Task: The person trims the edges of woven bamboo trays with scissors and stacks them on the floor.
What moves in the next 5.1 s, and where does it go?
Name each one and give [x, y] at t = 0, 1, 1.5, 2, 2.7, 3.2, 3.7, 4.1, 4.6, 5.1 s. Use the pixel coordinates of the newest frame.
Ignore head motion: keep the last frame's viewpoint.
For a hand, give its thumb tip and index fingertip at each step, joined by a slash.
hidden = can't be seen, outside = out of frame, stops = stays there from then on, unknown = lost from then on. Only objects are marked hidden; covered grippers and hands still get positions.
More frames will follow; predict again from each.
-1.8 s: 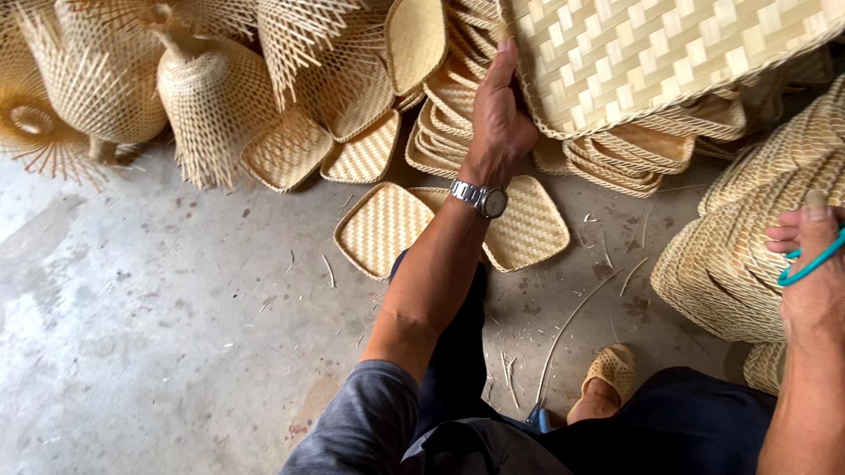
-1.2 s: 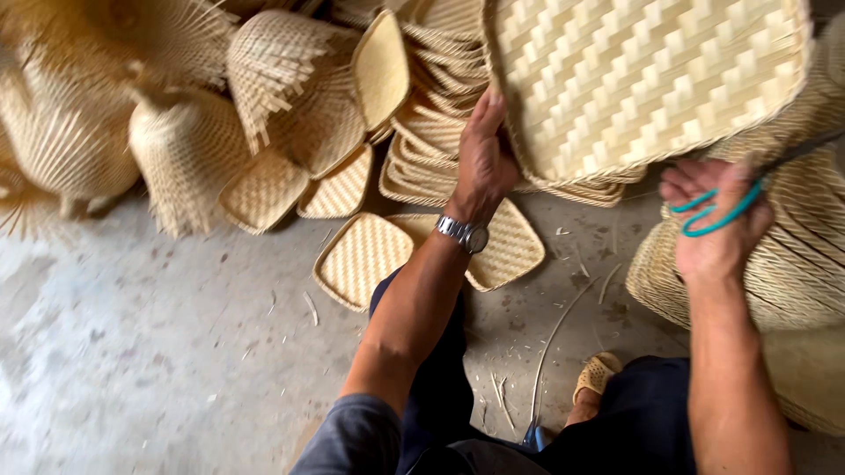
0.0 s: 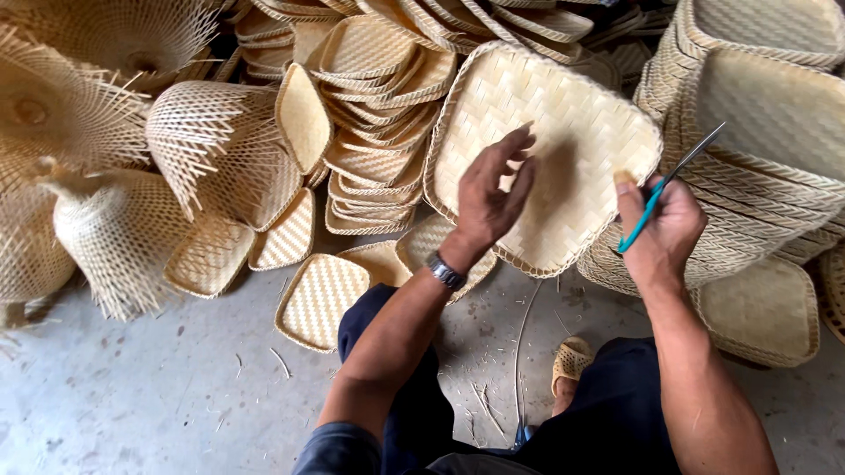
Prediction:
teal-handled scissors: [663, 185] [580, 226] [629, 203] [622, 213] [619, 224] [618, 224] [622, 218] [640, 206] [652, 196] [757, 184]
square woven bamboo tray: [544, 158] [524, 204] [526, 208] [527, 206] [530, 209] [526, 212] [525, 218] [528, 219] [533, 238] [580, 158]
left hand: [535, 160]/[526, 125] [516, 150]/[488, 133] [515, 150]/[500, 134] [526, 157]/[504, 128] [517, 151]/[500, 133] [520, 153]/[496, 136] [519, 156]/[498, 138] [511, 156]/[495, 140] [524, 179]/[523, 127] [457, 133]/[455, 143]
right hand: [622, 180]/[632, 197] [559, 214]/[583, 212] [595, 201]/[617, 208] [596, 201]/[617, 202] [590, 216]/[611, 213] [590, 218]/[612, 213] [588, 218]/[608, 213] [607, 207]/[624, 203] [617, 206]/[627, 206] [716, 183]/[715, 177]

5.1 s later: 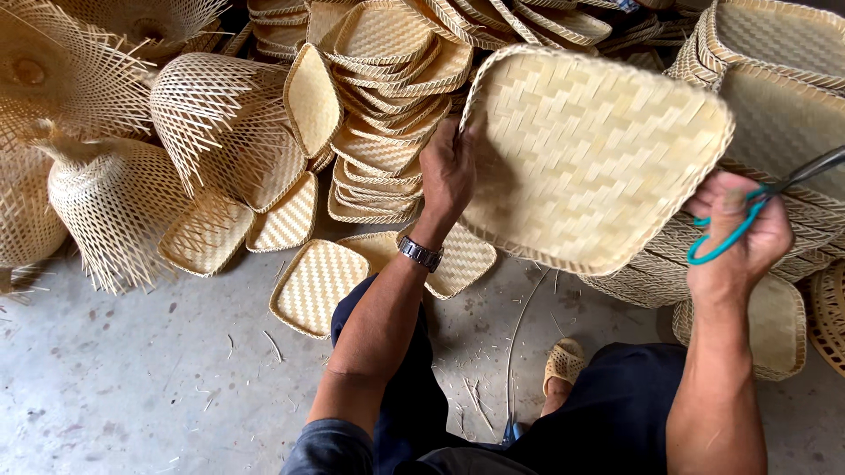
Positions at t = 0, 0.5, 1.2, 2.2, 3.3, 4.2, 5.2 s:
teal-handled scissors: [766, 194] [787, 217] [798, 217] [801, 219] [806, 228] [821, 231] [833, 224]
square woven bamboo tray: [594, 158] [626, 161] [633, 170] [633, 182] [631, 187] [647, 185] [658, 189]
left hand: [472, 126]/[468, 135] [497, 139]/[495, 115] [513, 150]/[514, 133] [502, 141]/[493, 121] [513, 145]/[509, 113] [518, 156]/[524, 126] [514, 182]/[525, 172]
right hand: [726, 191]/[724, 185] [743, 189]/[749, 194] [751, 196]/[757, 201] [752, 193]/[756, 204] [753, 201]/[758, 208] [777, 206]/[778, 215] [789, 205]/[784, 214]

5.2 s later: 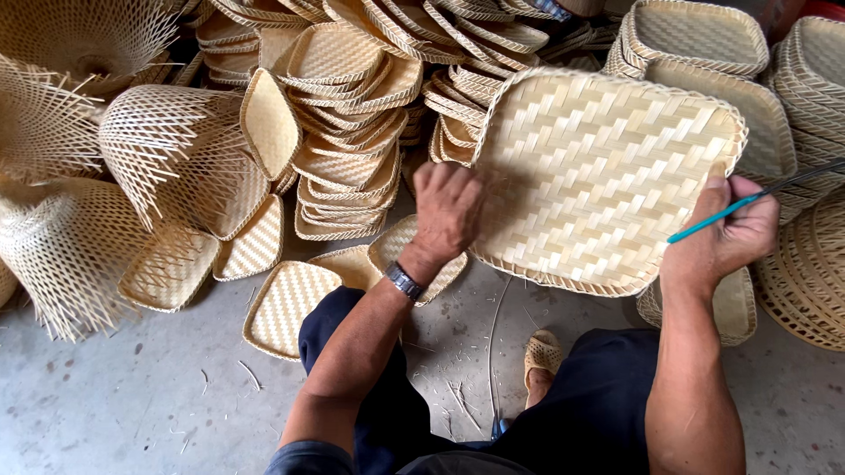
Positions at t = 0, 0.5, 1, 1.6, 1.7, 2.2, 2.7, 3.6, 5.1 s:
teal-handled scissors: [755, 197] [760, 155] [633, 166] [679, 159] [678, 158] [581, 181] [595, 167] [643, 160] [656, 163]
square woven bamboo tray: [605, 179] [605, 122] [510, 84] [519, 101] [511, 100] [470, 85] [483, 90] [519, 92] [528, 136]
left hand: [475, 185]/[484, 174] [421, 144]/[447, 128] [386, 133]/[407, 140] [391, 136]/[407, 146] [389, 142]/[406, 147] [369, 140]/[395, 132] [374, 136]/[398, 142] [381, 134]/[405, 121] [519, 213]/[517, 193]
right hand: [718, 184]/[715, 192] [728, 133]/[720, 142] [600, 172]/[604, 172] [623, 170]/[637, 166] [625, 164]/[636, 159] [551, 190]/[577, 200] [571, 175]/[596, 186] [616, 168]/[610, 167] [628, 164]/[625, 174]

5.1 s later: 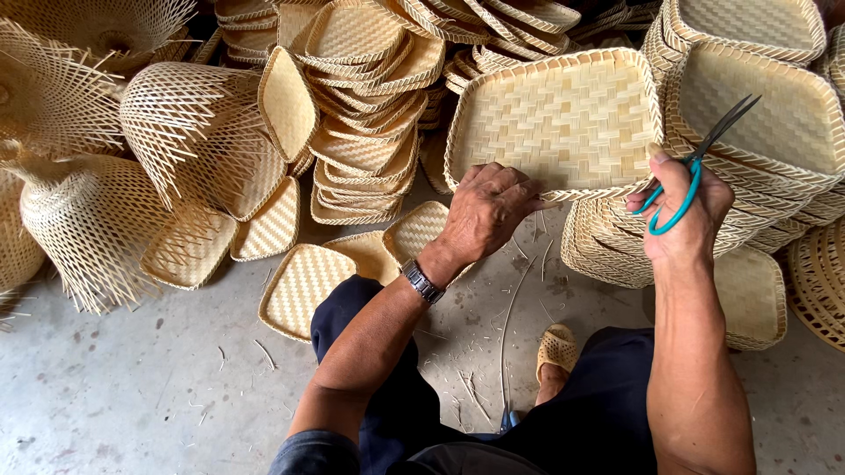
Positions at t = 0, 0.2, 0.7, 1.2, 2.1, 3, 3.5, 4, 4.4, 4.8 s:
teal-handled scissors: [695, 158] [699, 157] [703, 156] [709, 152] [704, 158] [695, 165] outside [820, 424] [805, 376] [731, 346]
square woven bamboo tray: [554, 125] [557, 118] [562, 108] [572, 104] [541, 99] [576, 88] outside [801, 345] [746, 302] [740, 296]
left hand: [541, 208]/[540, 186] [541, 211]/[540, 191] [446, 135]/[453, 123] [432, 131]/[449, 113] [483, 155]/[489, 130] [530, 217]/[555, 191] [506, 195]/[519, 154] [522, 222]/[529, 200] [496, 236]/[503, 217] [503, 244]/[511, 223]
right hand: [663, 159]/[659, 169] [665, 156]/[661, 169] [667, 152]/[668, 163] [660, 163]/[666, 160] [672, 151]/[667, 166] [669, 162]/[681, 184] outside [807, 412]/[800, 427] [786, 354]/[782, 376] [724, 325]/[709, 340]

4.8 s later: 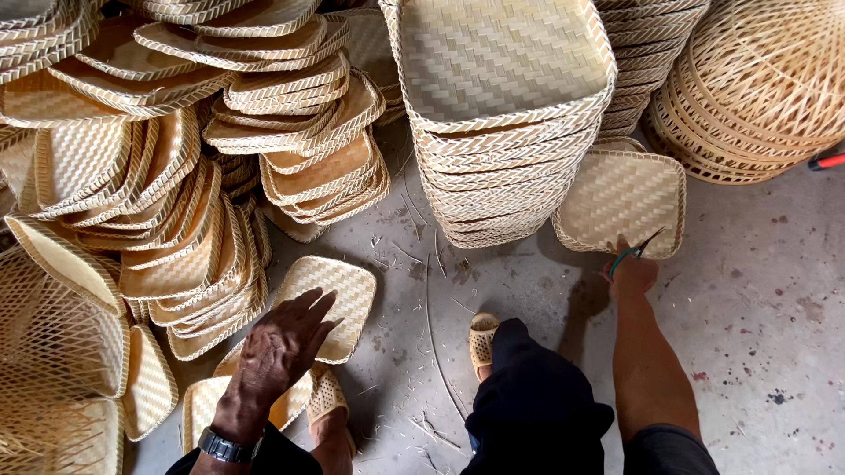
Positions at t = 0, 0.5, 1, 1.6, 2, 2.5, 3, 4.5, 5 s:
teal-handled scissors: [636, 251] [642, 248] [641, 243] [603, 342] [579, 313] [528, 252] [358, 186] [352, 265] [312, 296]
square woven bamboo tray: [327, 306] [327, 306] [327, 306] [322, 305] [355, 336] [354, 323] [195, 182] [196, 293] [245, 284]
left hand: [332, 326]/[331, 294] [333, 329]/[333, 298] [343, 345]/[341, 313] [368, 380]/[352, 347] [370, 393]/[373, 388] [371, 363]/[369, 347] [245, 372]/[238, 354] [24, 380]/outside [131, 353]/[217, 326]
right hand: [622, 233]/[616, 255] [626, 237]/[628, 247] [620, 230]/[625, 239] [586, 336]/[589, 353] [614, 327]/[620, 338] [498, 263]/[507, 242] [330, 203]/[338, 205] [333, 305]/[358, 265] [294, 300]/[296, 278]

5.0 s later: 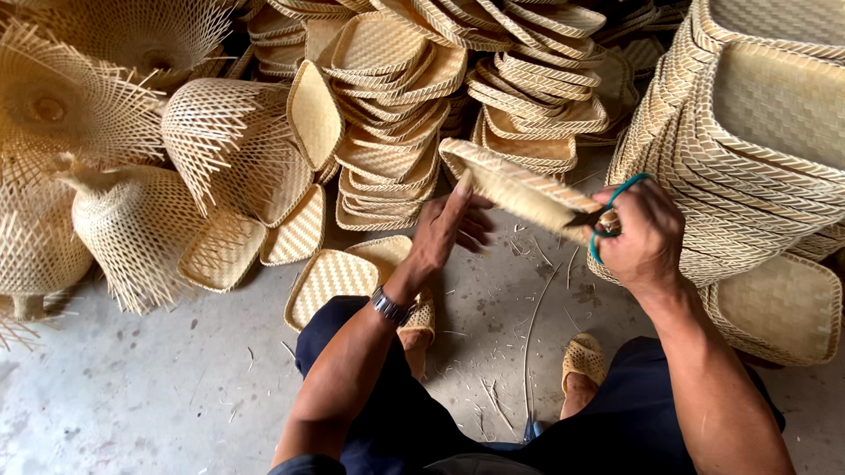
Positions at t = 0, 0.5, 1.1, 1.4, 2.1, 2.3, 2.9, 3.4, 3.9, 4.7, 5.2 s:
teal-handled scissors: [601, 215] [576, 215] [558, 212] [554, 218] [666, 192] [743, 156] [729, 154] [670, 169] [741, 160] [628, 230] [544, 232]
square woven bamboo tray: [522, 189] [478, 150] [466, 141] [465, 114] [518, 118] [556, 135] [547, 141] [530, 148] [571, 123] [513, 100] [520, 93]
left hand: [459, 186]/[485, 207] [437, 162]/[465, 162] [457, 179]/[477, 170] [460, 186]/[476, 172] [449, 198]/[437, 223] [451, 209]/[427, 225] [410, 152]/[424, 145] [448, 182]/[451, 171] [524, 258]/[492, 184] [441, 174]/[447, 160] [453, 180]/[459, 172]
right hand: [577, 213]/[603, 196] [550, 240]/[597, 205] [542, 241]/[583, 217] [539, 242]/[581, 233] [636, 175]/[645, 184] [738, 159]/[696, 148] [673, 164]/[681, 161] [656, 164]/[630, 171] [700, 164]/[688, 133] [593, 236]/[635, 223] [532, 257]/[578, 250]

